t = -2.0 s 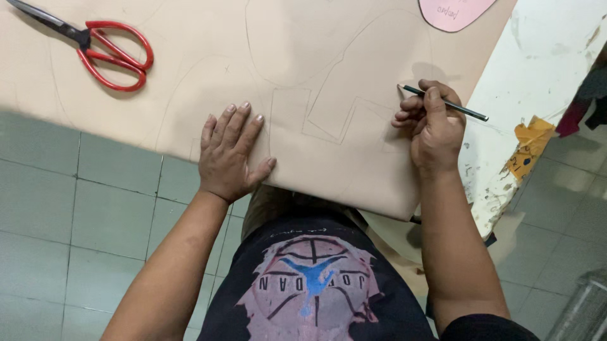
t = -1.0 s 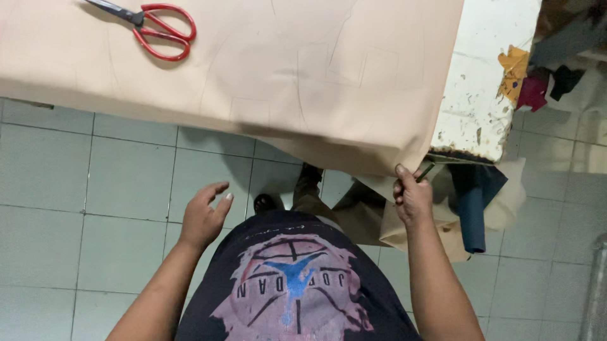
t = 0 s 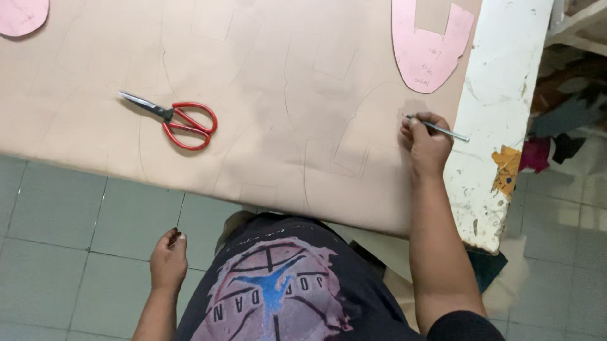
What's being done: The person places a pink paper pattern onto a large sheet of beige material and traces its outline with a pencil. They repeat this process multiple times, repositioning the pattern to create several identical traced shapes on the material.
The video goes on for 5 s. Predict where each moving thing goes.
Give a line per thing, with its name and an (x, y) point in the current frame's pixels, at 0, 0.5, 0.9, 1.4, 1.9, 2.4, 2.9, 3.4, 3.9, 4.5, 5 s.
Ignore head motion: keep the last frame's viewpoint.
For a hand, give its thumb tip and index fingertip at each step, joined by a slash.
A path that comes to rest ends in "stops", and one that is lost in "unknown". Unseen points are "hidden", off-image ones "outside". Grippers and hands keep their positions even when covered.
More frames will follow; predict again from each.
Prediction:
dark green pencil: (437, 128) (427, 110) (424, 119) (344, 153) (369, 147) (385, 136) (382, 139) (382, 139) (378, 140) stops
left hand: (182, 228)/(174, 222) (162, 191)/(149, 173) (169, 190)/(156, 170) (172, 191)/(158, 171) (187, 179)/(167, 153) (233, 156)/(214, 128) (221, 165)/(207, 141) (222, 165)/(207, 141) (218, 167)/(204, 141) stops
right hand: (413, 113)/(419, 108) (409, 92)/(413, 89) (399, 109)/(403, 105) (326, 149)/(325, 143) (356, 143)/(343, 149) (379, 131)/(365, 141) (377, 133)/(363, 143) (376, 132)/(363, 143) (372, 135)/(358, 145) (368, 132)/(356, 143) (367, 131)/(354, 142)

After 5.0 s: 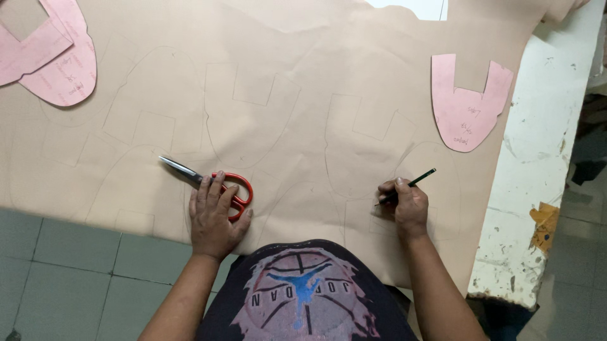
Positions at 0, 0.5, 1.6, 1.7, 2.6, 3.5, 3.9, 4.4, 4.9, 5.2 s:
dark green pencil: (406, 187) (405, 188) (405, 188) (404, 188) (411, 184) (414, 182) (413, 184) (407, 184) (502, 168) (496, 136)
left hand: (248, 211)/(235, 187) (247, 211)/(233, 188) (246, 212)/(234, 188) (247, 211)/(233, 188) (255, 208)/(239, 185) (258, 206)/(242, 182) (255, 208)/(241, 185) (239, 207)/(226, 185) (354, 171)/(352, 146) (397, 126)/(395, 88)
right hand: (399, 178)/(385, 188) (398, 179)/(385, 189) (398, 179)/(384, 189) (398, 179)/(384, 188) (403, 177)/(392, 183) (406, 173)/(394, 182) (405, 178)/(394, 185) (396, 182)/(381, 190) (485, 175)/(482, 166) (487, 141)/(491, 132)

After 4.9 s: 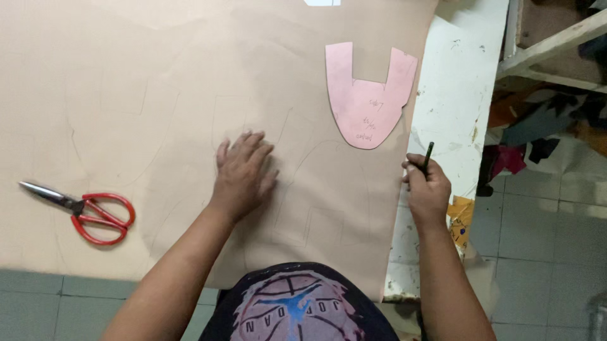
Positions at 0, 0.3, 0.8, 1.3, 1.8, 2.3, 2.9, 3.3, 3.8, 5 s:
dark green pencil: (427, 159) (420, 126) (407, 129) (404, 130) (403, 131) (407, 127) (425, 107) (405, 91) (419, 84) (407, 83)
large beige sheet of material: (199, 142) (199, 142) (199, 142) (199, 142) (199, 142) (199, 142) (213, 150) (214, 145) (214, 145) (217, 140)
left hand: (273, 174)/(268, 147) (314, 122)/(308, 82) (326, 128)/(318, 69) (319, 122)/(333, 58) (324, 133)/(334, 61) (323, 130)/(334, 73) (323, 128)/(334, 79) (324, 128)/(333, 80) (323, 129)/(332, 81) (324, 124)/(332, 80)
right hand: (411, 167)/(409, 158) (410, 132)/(416, 122) (388, 142)/(402, 118) (388, 142)/(400, 119) (392, 140)/(400, 118) (391, 141)/(410, 115) (407, 116)/(413, 114) (402, 94)/(407, 92) (408, 93)/(416, 97) (403, 90)/(406, 85)

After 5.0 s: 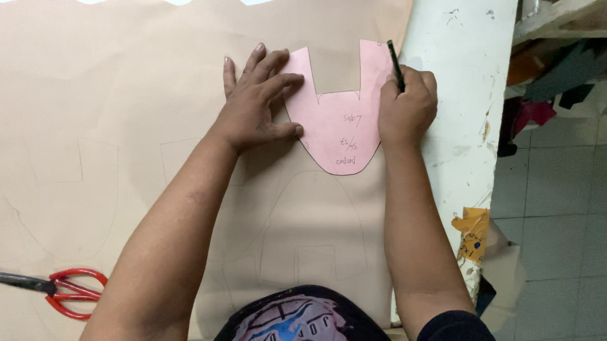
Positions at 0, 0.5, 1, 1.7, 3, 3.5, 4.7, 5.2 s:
dark green pencil: (396, 66) (364, 80) (360, 82) (339, 103) (388, 135) (389, 136) stops
pink U-shaped paper pattern: (340, 118) (336, 121) (334, 121) (327, 120) (336, 119) (339, 114) stops
left hand: (302, 137)/(302, 83) (296, 132)/(295, 80) (294, 129)/(281, 84) (293, 135)/(270, 87) (293, 147)/(275, 89) (301, 135)/(277, 73) (290, 122)/(275, 80) (288, 122)/(275, 80)
right hand: (393, 77)/(396, 69) (380, 89)/(380, 72) (375, 85)/(374, 68) (360, 110)/(356, 98) (375, 152)/(386, 120) (380, 144)/(388, 116) stops

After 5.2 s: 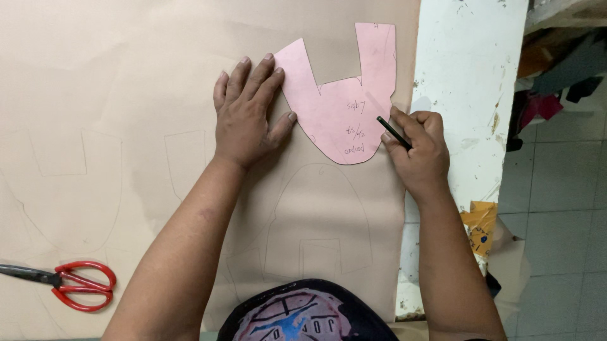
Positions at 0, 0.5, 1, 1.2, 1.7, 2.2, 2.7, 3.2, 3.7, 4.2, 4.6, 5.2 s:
dark green pencil: (396, 134) (397, 134) (397, 133) (398, 133) (398, 134) (397, 135) (397, 136) (397, 135) (377, 94) (384, 40) (387, 29) (423, 203)
pink U-shaped paper pattern: (345, 107) (346, 107) (344, 108) (345, 107) (345, 107) (345, 107) (345, 107) (346, 107) (351, 93) (358, 81) (349, 85) (362, 196)
large beige sheet of material: (194, 166) (194, 166) (194, 166) (194, 166) (194, 166) (194, 166) (194, 166) (194, 166) (194, 166) (194, 166) (181, 172) (152, 178)
left hand: (293, 115)/(279, 72) (293, 114)/(280, 71) (269, 94)/(279, 70) (269, 94)/(281, 72) (293, 111)/(282, 71) (292, 109)/(282, 74) (292, 109)/(282, 73) (293, 109)/(282, 69) (304, 217)/(302, 182) (195, 289)/(202, 292) (245, 284)/(259, 284) (146, 258)/(77, 264)
right hand: (384, 138)/(393, 111) (384, 139)/(393, 110) (385, 138)/(393, 111) (386, 137)/(393, 110) (384, 137)/(394, 111) (385, 138)/(393, 111) (385, 138)/(393, 111) (386, 139)/(394, 112) (358, 105)/(415, 79) (362, 48)/(429, 34) (348, 58)/(387, 43) (396, 207)/(411, 210)

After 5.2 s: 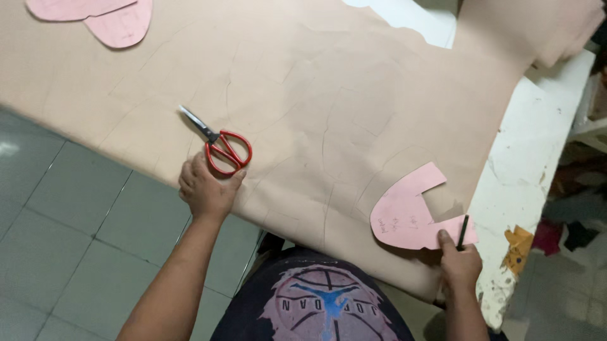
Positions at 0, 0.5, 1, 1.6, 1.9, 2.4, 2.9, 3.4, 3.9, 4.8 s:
dark green pencil: (463, 234) (440, 268) (445, 305) (446, 303) (423, 298) (429, 295) (430, 291) (422, 287) (433, 310) (486, 312)
pink U-shaped paper pattern: (412, 214) (399, 243) (388, 269) (389, 277) (374, 277) (378, 275) (379, 274) (371, 272) (377, 286) (421, 267)
red-handled scissors: (213, 138) (213, 138) (206, 155) (210, 167) (204, 170) (217, 163) (209, 101) (219, 112) stops
large beige sheet of material: (289, 118) (283, 113) (284, 128) (289, 135) (282, 138) (278, 127) (273, 124) (295, 146) (295, 155) (304, 134)
left hand: (244, 172)/(198, 150) (253, 164)/(240, 137) (234, 187)/(228, 160) (223, 196)/(230, 170) (202, 200)/(215, 188) (225, 191)/(234, 179) (240, 139)/(229, 94) (175, 173)/(182, 186) (165, 179)/(168, 188) (292, 224)/(296, 209)
right hand: (440, 229)/(449, 240) (423, 260)/(428, 265) (418, 293)/(419, 298) (428, 292)/(424, 298) (402, 288)/(404, 293) (404, 277)/(407, 284) (404, 274)/(407, 277) (398, 272)/(398, 277) (409, 291)/(410, 293) (469, 291)/(470, 292)

